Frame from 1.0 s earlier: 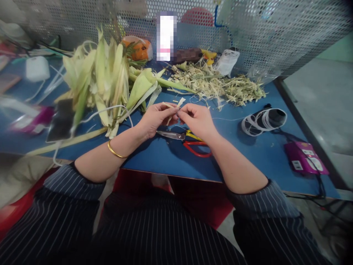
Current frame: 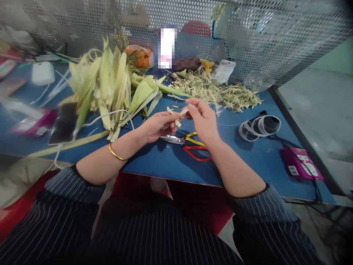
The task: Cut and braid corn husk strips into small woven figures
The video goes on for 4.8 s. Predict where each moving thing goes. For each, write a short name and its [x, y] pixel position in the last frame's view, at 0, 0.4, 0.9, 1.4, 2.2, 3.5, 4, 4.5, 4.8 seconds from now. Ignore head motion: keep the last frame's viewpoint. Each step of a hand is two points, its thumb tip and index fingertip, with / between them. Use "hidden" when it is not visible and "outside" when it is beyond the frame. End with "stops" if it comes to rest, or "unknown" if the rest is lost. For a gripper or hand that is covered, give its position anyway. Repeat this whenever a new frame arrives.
small woven corn husk figure: [178, 116] [174, 112] [172, 111] [172, 112] [175, 111] [178, 112] [175, 108] [181, 114] [184, 121]
left hand: [181, 114]/[181, 119] [176, 108]/[179, 110] [174, 111]/[174, 110] [173, 110]/[175, 112] [177, 111]/[175, 116] [181, 111]/[177, 117] [179, 111]/[175, 110] [184, 115]/[179, 121] [187, 122]/[182, 127]
right hand: [188, 106]/[184, 108] [178, 116]/[181, 120] [181, 115]/[179, 120] [178, 118]/[178, 123] [174, 119]/[176, 124] [185, 113]/[181, 117] [180, 113]/[182, 118] [183, 108]/[186, 118] [178, 114]/[184, 117]

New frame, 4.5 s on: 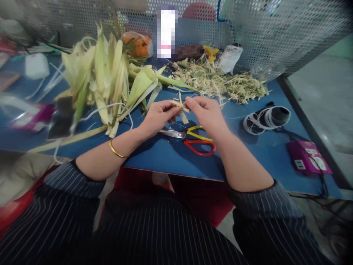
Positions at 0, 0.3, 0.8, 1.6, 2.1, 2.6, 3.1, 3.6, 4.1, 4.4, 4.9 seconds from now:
small woven corn husk figure: [181, 106] [184, 113] [186, 104] stops
flat pale corn husk strip: hidden hidden [154, 94] [188, 104] [179, 109] [170, 93] [169, 86] [171, 96] [162, 86] [169, 91] [184, 105]
scissors with red and yellow handles: [184, 136] [184, 136] [184, 136] [184, 136] [184, 136] [184, 136] [209, 118] [193, 107] [198, 117] [181, 135] [183, 134]
left hand: [185, 107]/[180, 114] [188, 115]/[182, 120] [154, 102]/[149, 104] [182, 112]/[177, 104] [174, 110]/[171, 109] [165, 98]/[163, 97] [164, 93]/[162, 94] [170, 97]/[168, 102] [160, 88]/[161, 91] [169, 95]/[168, 98] [181, 113]/[177, 117]
right hand: [184, 99]/[187, 110] [179, 107]/[185, 109] [193, 101]/[198, 95] [183, 99]/[182, 109] [184, 107]/[186, 108] [201, 143]/[192, 127] [203, 134]/[207, 119] [186, 114]/[191, 113] [197, 126]/[197, 115] [186, 131]/[186, 123] [193, 92]/[192, 96]

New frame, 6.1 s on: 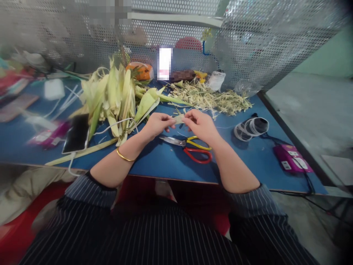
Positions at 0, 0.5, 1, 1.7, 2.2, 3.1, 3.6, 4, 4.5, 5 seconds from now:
flat pale corn husk strip: [179, 119] [168, 108] [171, 110] [171, 117] [161, 105] [162, 106] [180, 119] [184, 125] stops
scissors with red and yellow handles: [185, 144] [185, 144] [189, 128] [190, 130] [186, 147] stops
left hand: [176, 122]/[175, 126] [168, 111]/[167, 114] [171, 113]/[170, 117] [173, 118]/[171, 121] [162, 106]/[163, 110] [164, 107]/[165, 112] [180, 120]/[180, 125] [183, 124]/[178, 132] [178, 122]/[175, 127] [178, 120]/[177, 124]
right hand: [185, 120]/[187, 122] [201, 152]/[189, 138] [188, 145]/[192, 130] [188, 141]/[190, 132] [188, 148]/[195, 145] [197, 110]/[195, 106] [190, 116]/[187, 118] [186, 121]/[184, 124] [188, 120]/[187, 122] [189, 120]/[187, 122]

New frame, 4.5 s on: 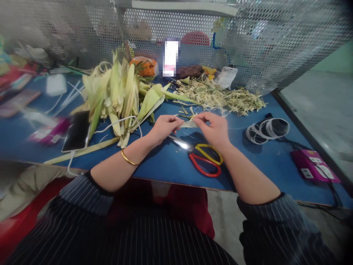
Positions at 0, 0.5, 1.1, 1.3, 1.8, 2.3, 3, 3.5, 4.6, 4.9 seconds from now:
flat pale corn husk strip: [188, 124] [188, 124] [188, 125] [187, 125] [190, 124] [185, 115] [179, 117] [183, 115] [190, 117] [187, 116]
left hand: [184, 122]/[181, 127] [185, 119]/[183, 123] [185, 123]/[184, 126] [184, 121]/[183, 126] [186, 124]/[183, 127] [178, 106]/[180, 118] [186, 121]/[182, 126] [188, 121]/[185, 125] stops
right hand: [196, 120]/[194, 122] [197, 119]/[195, 121] [197, 119]/[195, 121] [195, 120]/[193, 122] [197, 118]/[195, 121] [193, 120]/[192, 122] [188, 129]/[183, 129] [188, 126]/[187, 128] [190, 125]/[193, 128] [189, 125]/[193, 126]

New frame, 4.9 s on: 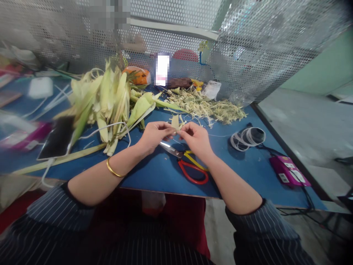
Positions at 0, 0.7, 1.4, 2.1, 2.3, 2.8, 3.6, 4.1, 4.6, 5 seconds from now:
flat pale corn husk strip: [175, 124] [176, 123] [180, 122] [181, 119] [181, 118] [180, 119] [181, 123] [177, 121] stops
left hand: [177, 129]/[174, 132] [178, 132]/[174, 133] [177, 130]/[172, 123] [181, 134]/[178, 132] [179, 132]/[178, 132] [179, 130]/[174, 131] stops
right hand: [178, 132]/[181, 133] [179, 131]/[178, 134] [180, 131]/[182, 132] [180, 129]/[183, 130] [180, 129]/[183, 130] [180, 128]/[187, 127] [181, 130]/[188, 126] [180, 131]/[178, 133] stops

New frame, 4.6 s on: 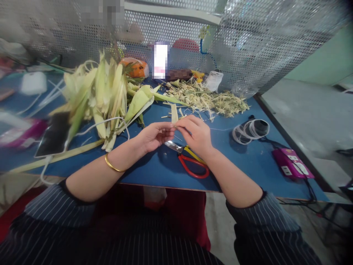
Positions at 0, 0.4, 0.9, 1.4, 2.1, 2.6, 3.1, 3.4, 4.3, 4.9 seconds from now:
flat pale corn husk strip: [174, 116] [176, 116] [175, 116] [177, 115] [182, 116] [180, 115] [180, 116] [176, 116] [177, 116] [178, 119]
left hand: [173, 127]/[173, 127] [173, 129]/[173, 127] [173, 128]/[172, 127] [177, 125]/[175, 127] [180, 129]/[179, 127] [178, 122]/[176, 127] [183, 124]/[177, 127] [179, 123]/[174, 126] stops
right hand: [179, 126]/[174, 127] [180, 126]/[175, 128] [180, 125]/[176, 128] [180, 124]/[179, 127] [181, 123]/[183, 125] [179, 124]/[185, 121] [179, 124]/[188, 119] [180, 125]/[184, 123] [181, 124]/[181, 125] [179, 125]/[184, 123]

